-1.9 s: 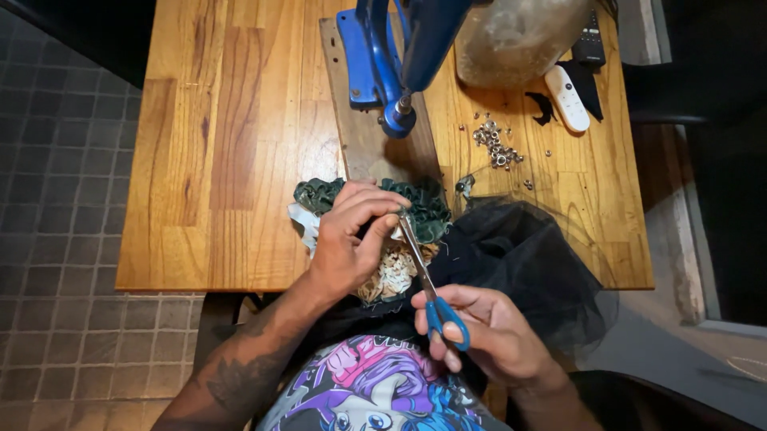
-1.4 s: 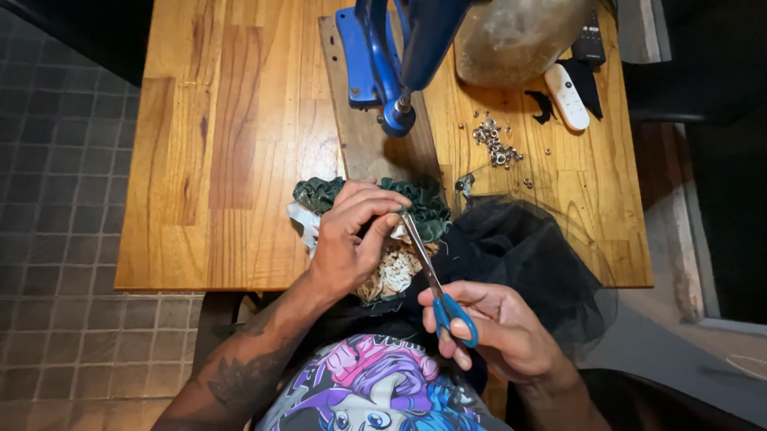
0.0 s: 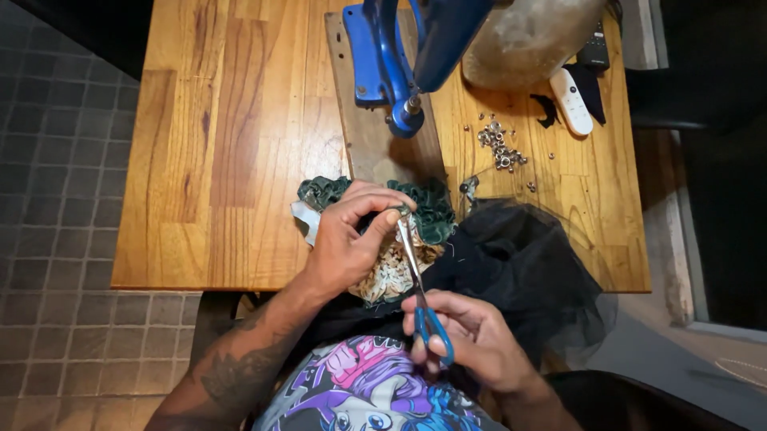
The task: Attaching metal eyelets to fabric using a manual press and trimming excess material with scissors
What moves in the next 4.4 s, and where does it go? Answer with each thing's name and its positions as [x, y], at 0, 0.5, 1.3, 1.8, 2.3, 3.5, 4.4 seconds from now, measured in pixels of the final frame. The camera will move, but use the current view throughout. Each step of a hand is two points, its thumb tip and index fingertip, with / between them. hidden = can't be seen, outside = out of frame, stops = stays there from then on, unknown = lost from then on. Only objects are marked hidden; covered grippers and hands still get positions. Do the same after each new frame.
blue-handled scissors: [421, 299] [646, 221] [608, 214] stops
green and cream ruffled garment with black tulle: [399, 249] [404, 248] [407, 249] [407, 244] [403, 218] [397, 217] [388, 210]
left hand: [400, 211]/[409, 211] [399, 211]/[408, 209] [422, 204]/[427, 200] [427, 182]/[424, 187] [416, 111]/[410, 113] [407, 102]/[401, 101] [409, 113]/[415, 95]
right hand: [426, 340]/[406, 304] [615, 248]/[643, 225] [426, 216]/[425, 181] [434, 184]/[435, 173] [428, 105]/[429, 105] [412, 101]/[427, 101] [424, 112]/[427, 109]

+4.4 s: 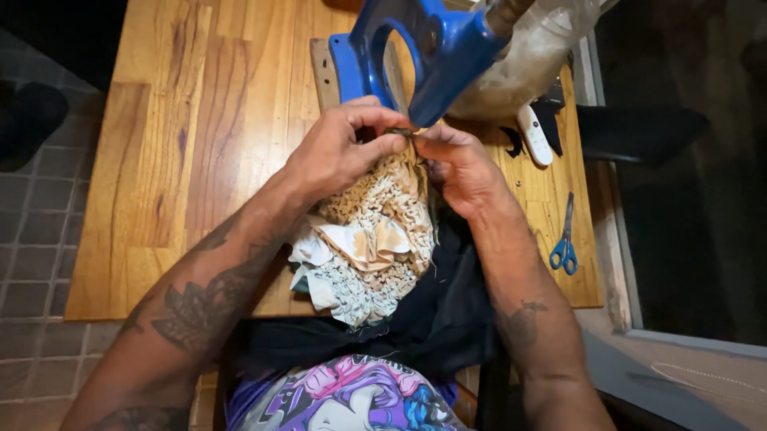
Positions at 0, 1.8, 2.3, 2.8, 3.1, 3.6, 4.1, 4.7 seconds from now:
green and cream ruffled garment with black tulle: [378, 237] [379, 238] [375, 242] [374, 237] [380, 239] [378, 239] [380, 243] [397, 251]
metal press lever with blue grip: hidden hidden hidden [648, 100] [639, 134] [644, 97] outside outside
left hand: [403, 147]/[409, 130] [399, 147]/[407, 132] [401, 151]/[413, 141] [400, 149]/[408, 123] [412, 156]/[414, 133] [414, 150]/[406, 145] [406, 159]/[410, 135] [409, 189]/[410, 183]

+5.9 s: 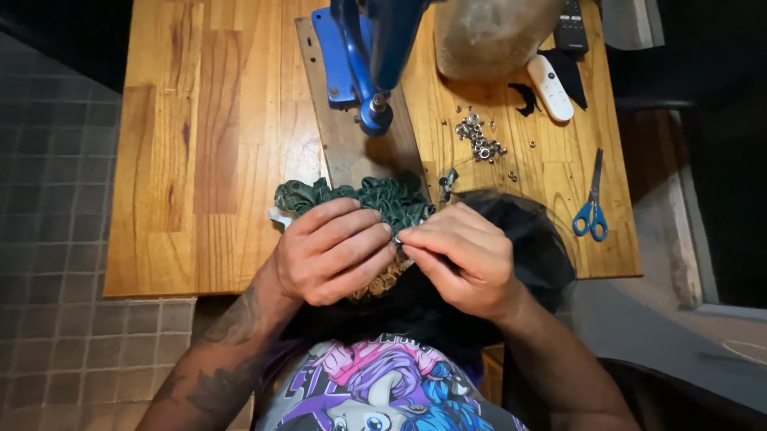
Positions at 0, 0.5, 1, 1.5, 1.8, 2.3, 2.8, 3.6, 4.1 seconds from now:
green and cream ruffled garment with black tulle: [386, 235] [387, 237] [381, 238] [389, 229] [384, 226] [383, 223] [382, 224] [376, 222] [372, 221]
small silver eyelet: hidden hidden hidden hidden hidden hidden [474, 156] [399, 254] [394, 254]
left hand: [387, 258]/[394, 254] [388, 269]/[401, 258] [382, 277]/[392, 265] [384, 282]/[395, 266] [382, 283]/[397, 270] [378, 280]/[396, 265] [381, 280]/[395, 267] [378, 272]/[392, 269] [371, 271]/[390, 266]
right hand: [409, 241]/[403, 232] [412, 242]/[408, 242] [563, 145]/[559, 149] [528, 142]/[525, 137] [514, 149]/[514, 157] [490, 163]/[502, 163] [473, 162]/[481, 158] [410, 248]/[405, 247] [401, 249]/[397, 249]

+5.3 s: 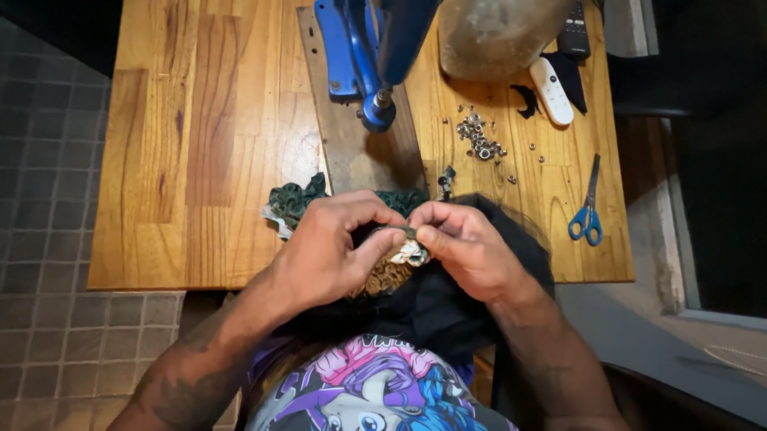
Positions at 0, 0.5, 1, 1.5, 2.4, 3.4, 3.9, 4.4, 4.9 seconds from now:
green and cream ruffled garment with black tulle: [386, 249] [385, 250] [383, 250] [376, 251] [372, 239] [369, 214] [363, 217] [358, 221] [358, 225]
left hand: [402, 234]/[404, 231] [399, 233]/[402, 230] [399, 224]/[403, 218] [396, 207]/[401, 198] [397, 178]/[399, 171] [388, 105]/[390, 80] [382, 103]/[387, 89] [380, 112]/[387, 92] [380, 115]/[387, 93]
right hand: [418, 226]/[410, 229] [414, 226]/[408, 229] [415, 212]/[408, 209] [404, 199]/[406, 186] [397, 163]/[398, 158] [389, 87]/[401, 89] outside unknown

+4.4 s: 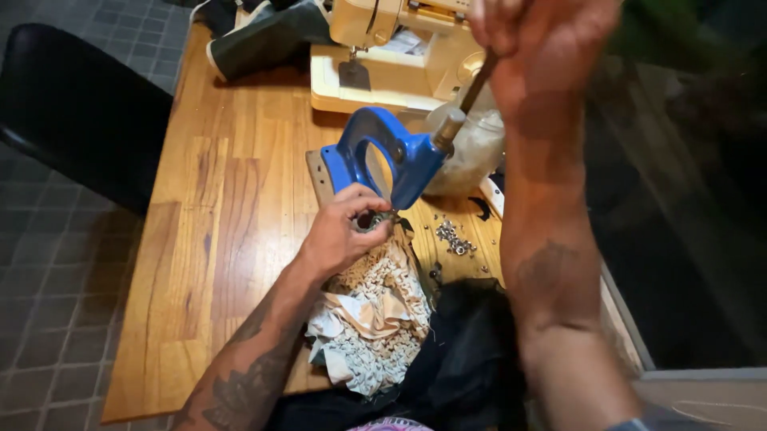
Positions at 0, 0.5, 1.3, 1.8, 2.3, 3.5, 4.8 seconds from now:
green and cream ruffled garment with black tulle: [378, 314] [377, 317] [378, 318] [375, 318] [386, 322] [421, 340] [420, 336]
metal press lever with blue grip: [484, 72] [538, 147] [530, 198] [440, 69] hidden hidden hidden
small silver eyelet: hidden hidden hidden hidden hidden [455, 356] [473, 333]
left hand: [390, 227]/[392, 212] [389, 229]/[392, 213] [389, 230]/[386, 216] [385, 228]/[383, 215] [390, 266]/[390, 253] [417, 376]/[412, 369] [373, 345]/[378, 333]
right hand: outside/[531, 14] outside/[661, 128] [738, 276]/[631, 255] [455, 60]/[440, 43] [412, 298]/[417, 277] [457, 367]/[456, 362] [482, 342]/[478, 337]

